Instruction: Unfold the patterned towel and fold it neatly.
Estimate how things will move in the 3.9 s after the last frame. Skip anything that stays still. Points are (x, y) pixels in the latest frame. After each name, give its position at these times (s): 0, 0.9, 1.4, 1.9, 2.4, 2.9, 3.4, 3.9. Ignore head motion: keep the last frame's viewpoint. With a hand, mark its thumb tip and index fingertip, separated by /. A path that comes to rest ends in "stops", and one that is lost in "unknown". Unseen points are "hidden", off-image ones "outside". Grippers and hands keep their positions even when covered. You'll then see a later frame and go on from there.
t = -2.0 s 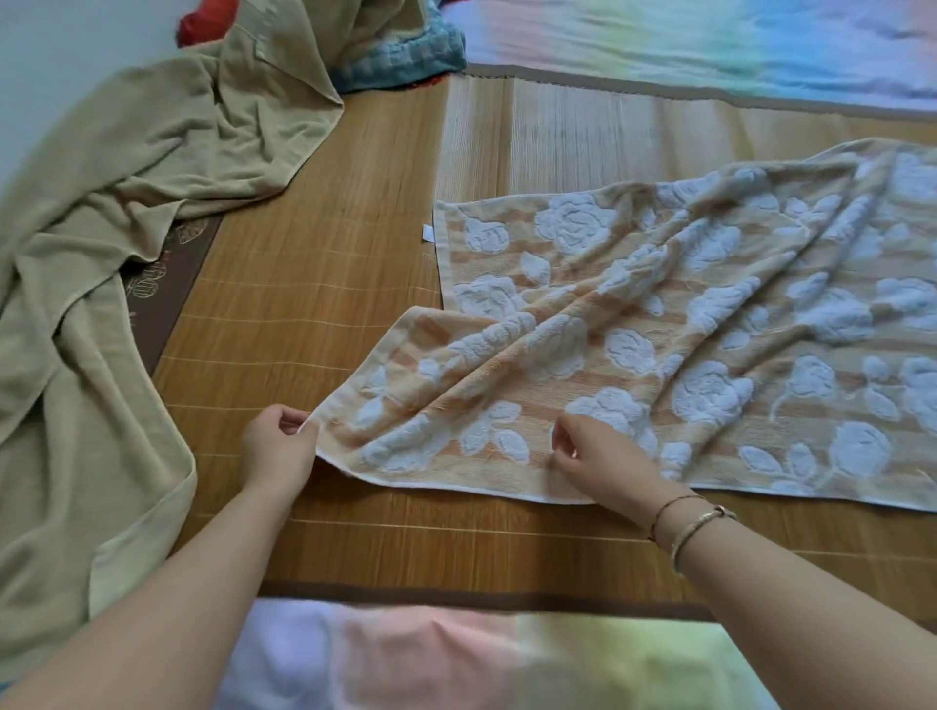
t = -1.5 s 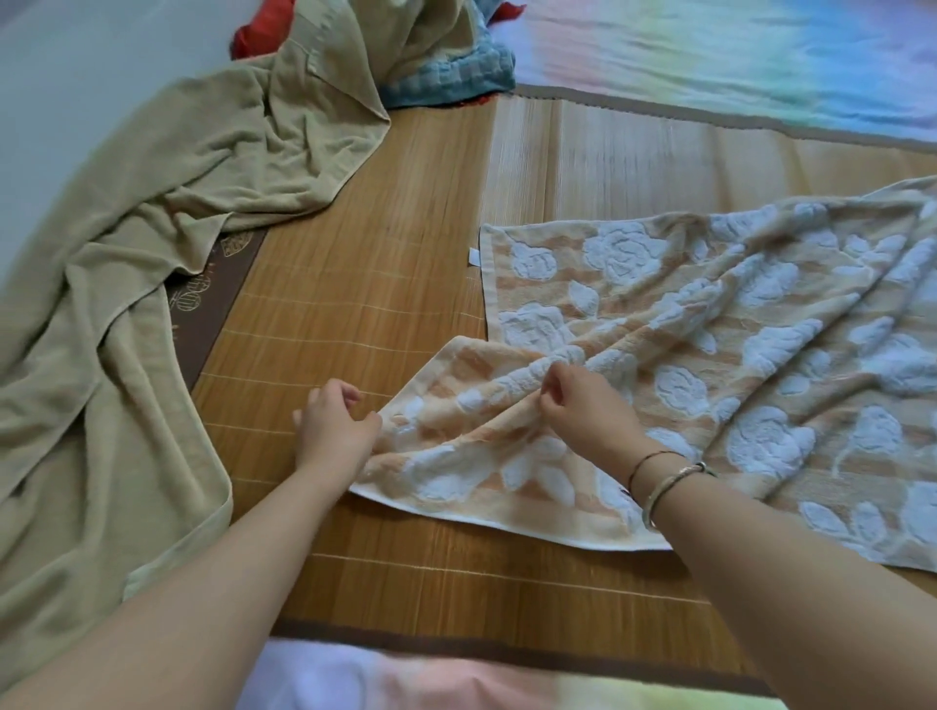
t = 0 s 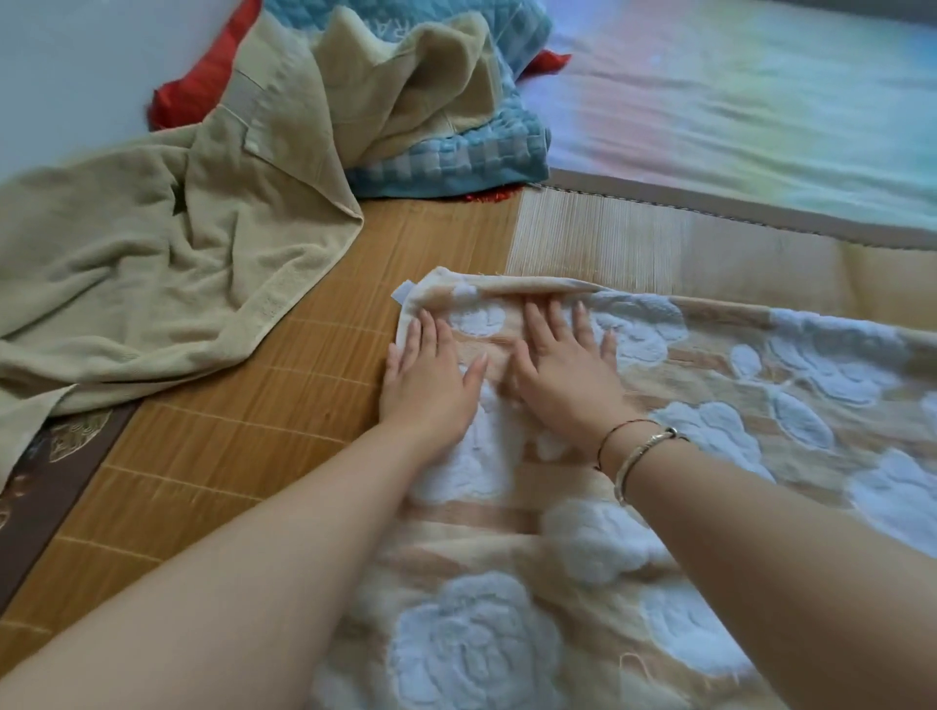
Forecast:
tan and white rose-patterned towel: (703, 468) (822, 501) outside outside (780, 481) (780, 481) outside outside
left hand: (480, 350)/(435, 310) (558, 405)/(522, 336) (479, 652)/(420, 530) outside/(446, 614) unknown
right hand: (519, 337)/(531, 296) (606, 402)/(620, 340) (712, 681)/(757, 593) outside unknown

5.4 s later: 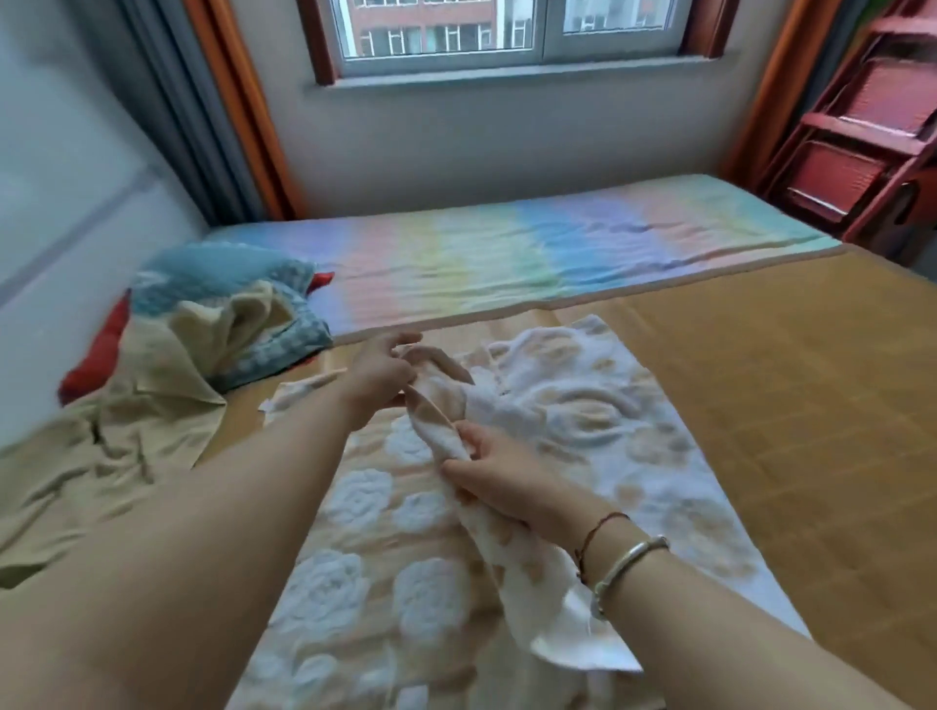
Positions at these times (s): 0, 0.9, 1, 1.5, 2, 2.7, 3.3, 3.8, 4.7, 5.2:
tan and white rose-patterned towel: (512, 505) (400, 592) (363, 566) (376, 572) (360, 590) (396, 595) (384, 598) (426, 589) (452, 572) (481, 568)
left hand: (403, 381)/(420, 342) (350, 474)/(351, 468) (312, 425)/(315, 415) (208, 605)/(211, 601) outside outside outside outside (481, 653)/(483, 625) (506, 665)/(481, 626)
right hand: (448, 470)/(427, 454) (332, 531)/(325, 545) (307, 486)/(295, 499) (188, 670)/(183, 646) outside outside outside outside (695, 671)/(698, 632) (806, 674)/(800, 633)

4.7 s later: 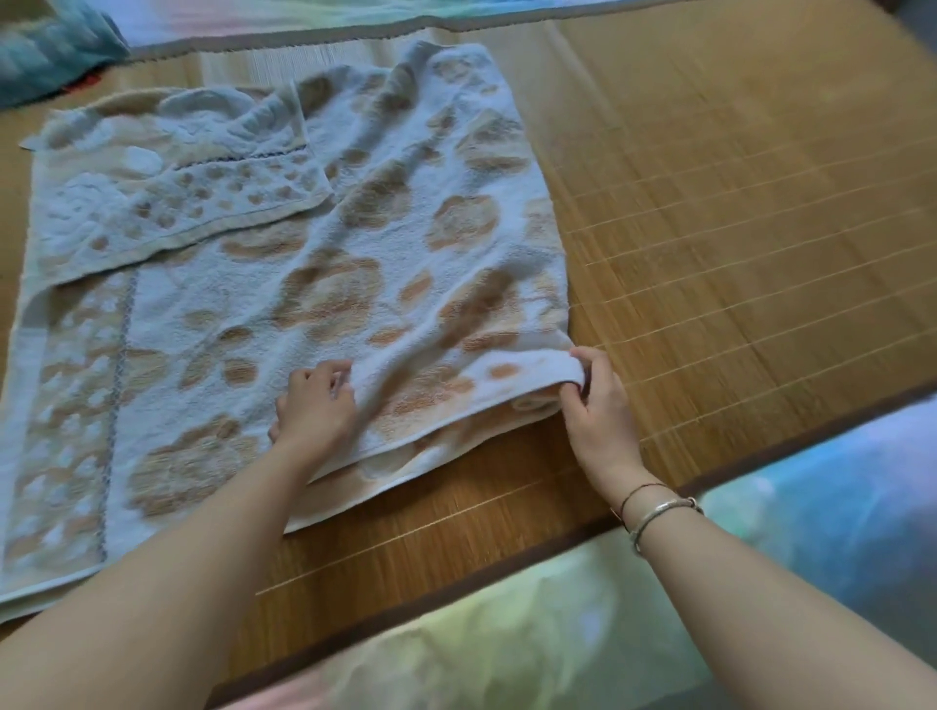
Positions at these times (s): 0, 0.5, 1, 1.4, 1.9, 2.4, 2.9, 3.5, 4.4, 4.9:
tan and white rose-patterned towel: (300, 300) (332, 292) (357, 304) (359, 306) (320, 297) (304, 382) (269, 399) (257, 279) (182, 224) (269, 229)
left hand: (343, 383)/(350, 362) (371, 393)/(348, 363) (416, 432)/(360, 373) (428, 500)/(409, 425) (222, 492)/(249, 459) (268, 660)/(241, 628) (124, 384)/(136, 365) (97, 308)/(84, 296) (36, 237)/(22, 238) (94, 130)/(59, 92)
right hand: (562, 380)/(572, 349) (667, 369)/(672, 333) (674, 417)/(675, 399) (665, 457)/(659, 406) (478, 447)/(447, 423) (457, 540)/(473, 540) (261, 319)/(265, 327) (170, 203)/(156, 198) outside (256, 130)/(249, 126)

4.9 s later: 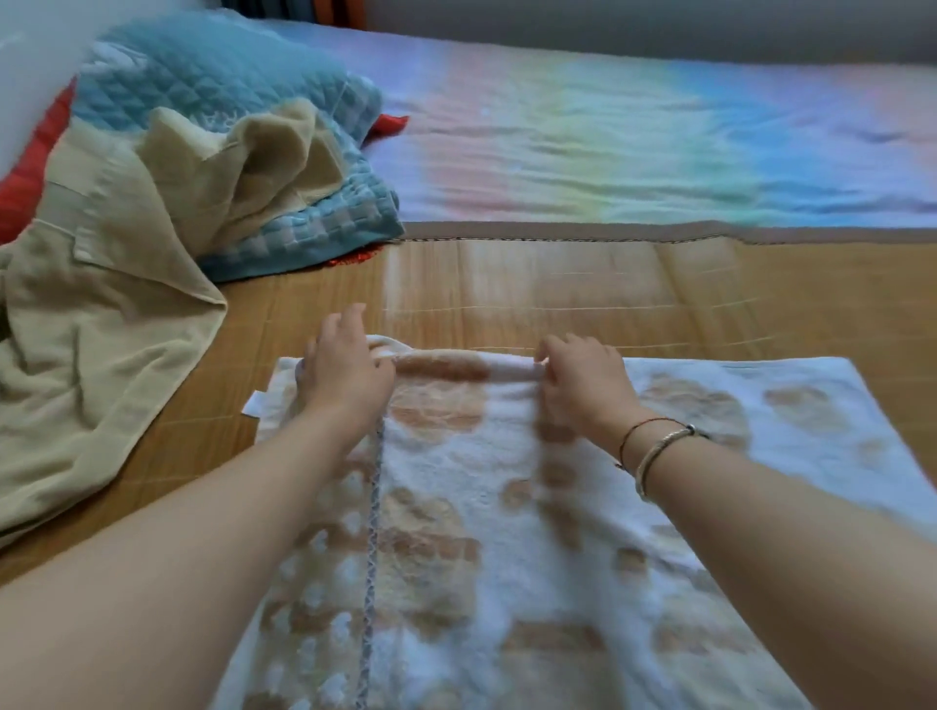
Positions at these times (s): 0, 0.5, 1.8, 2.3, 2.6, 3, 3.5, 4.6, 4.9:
tan and white rose-patterned towel: (564, 527) (549, 532) (651, 528) (660, 518) (680, 529) (699, 547) outside outside outside
left hand: (381, 352)/(356, 301) (317, 339)/(326, 343) (652, 385)/(643, 375) (633, 358)/(609, 342) (723, 397)/(722, 346) (758, 429)/(748, 369) outside outside outside
right hand: (554, 368)/(539, 354) (492, 370)/(505, 378) (766, 379)/(770, 382) (855, 401)/(887, 386) (905, 411)/(913, 428) outside outside outside outside

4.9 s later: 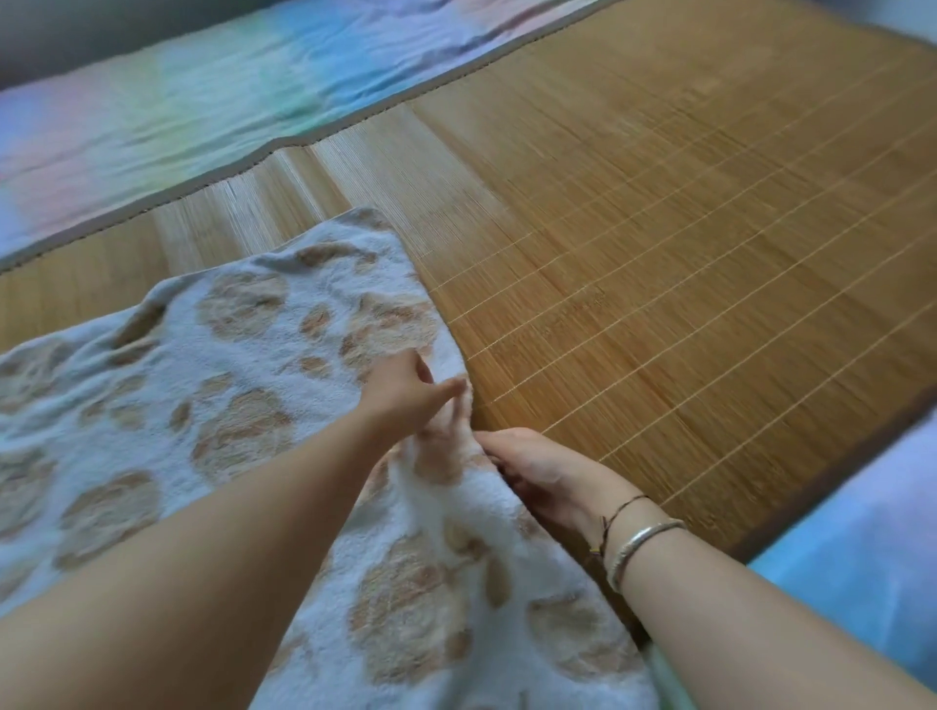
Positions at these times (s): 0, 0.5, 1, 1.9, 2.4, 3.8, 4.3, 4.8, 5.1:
tan and white rose-patterned towel: (293, 468) (290, 482) (296, 459) outside outside outside outside outside outside
left hand: (462, 373)/(430, 376) (411, 397)/(381, 370) (503, 366)/(446, 380) outside outside outside outside outside outside
right hand: (454, 441)/(468, 470) (467, 385)/(485, 415) (459, 432)/(487, 437) outside outside outside outside outside outside

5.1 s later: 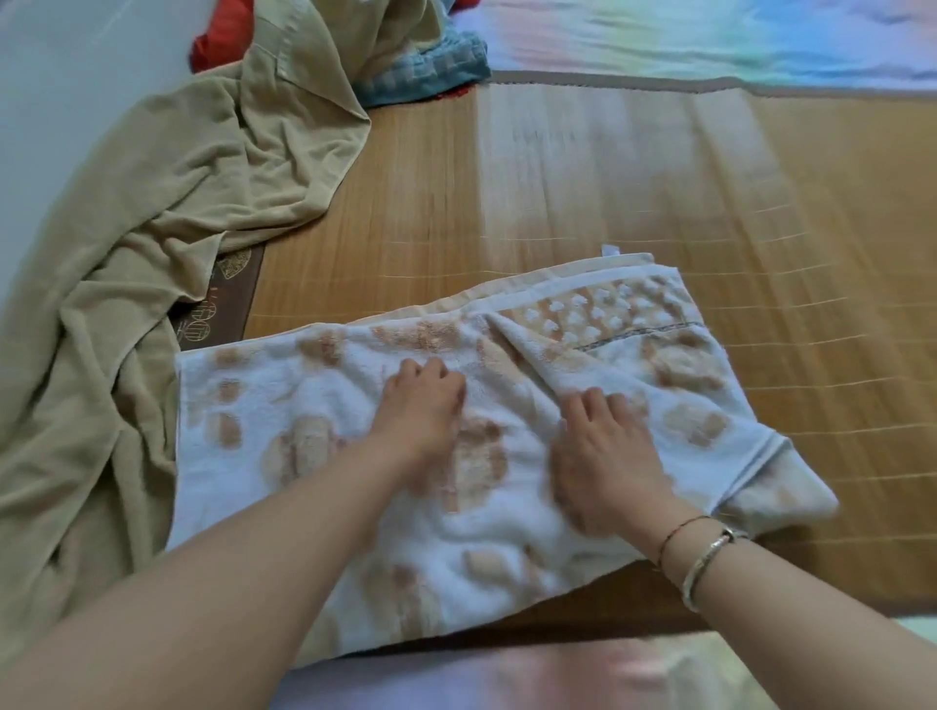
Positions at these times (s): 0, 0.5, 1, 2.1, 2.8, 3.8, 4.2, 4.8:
tan and white rose-patterned towel: (476, 439) (485, 449) (558, 399) (679, 427) (674, 437) (682, 459) (679, 461) (671, 454)
left hand: (454, 400)/(460, 387) (609, 361)/(576, 387) (636, 271)/(604, 267) (839, 423)/(800, 366) (512, 606)/(564, 502) (493, 381)/(488, 390) (600, 411)/(600, 361) (748, 444)/(719, 385)
right hand: (569, 452)/(562, 408) (716, 397)/(714, 374) (695, 267)/(696, 268) (932, 427)/outside (814, 553)/(750, 461) (764, 418)/(762, 410) (762, 421)/(756, 398) (912, 402)/(900, 380)

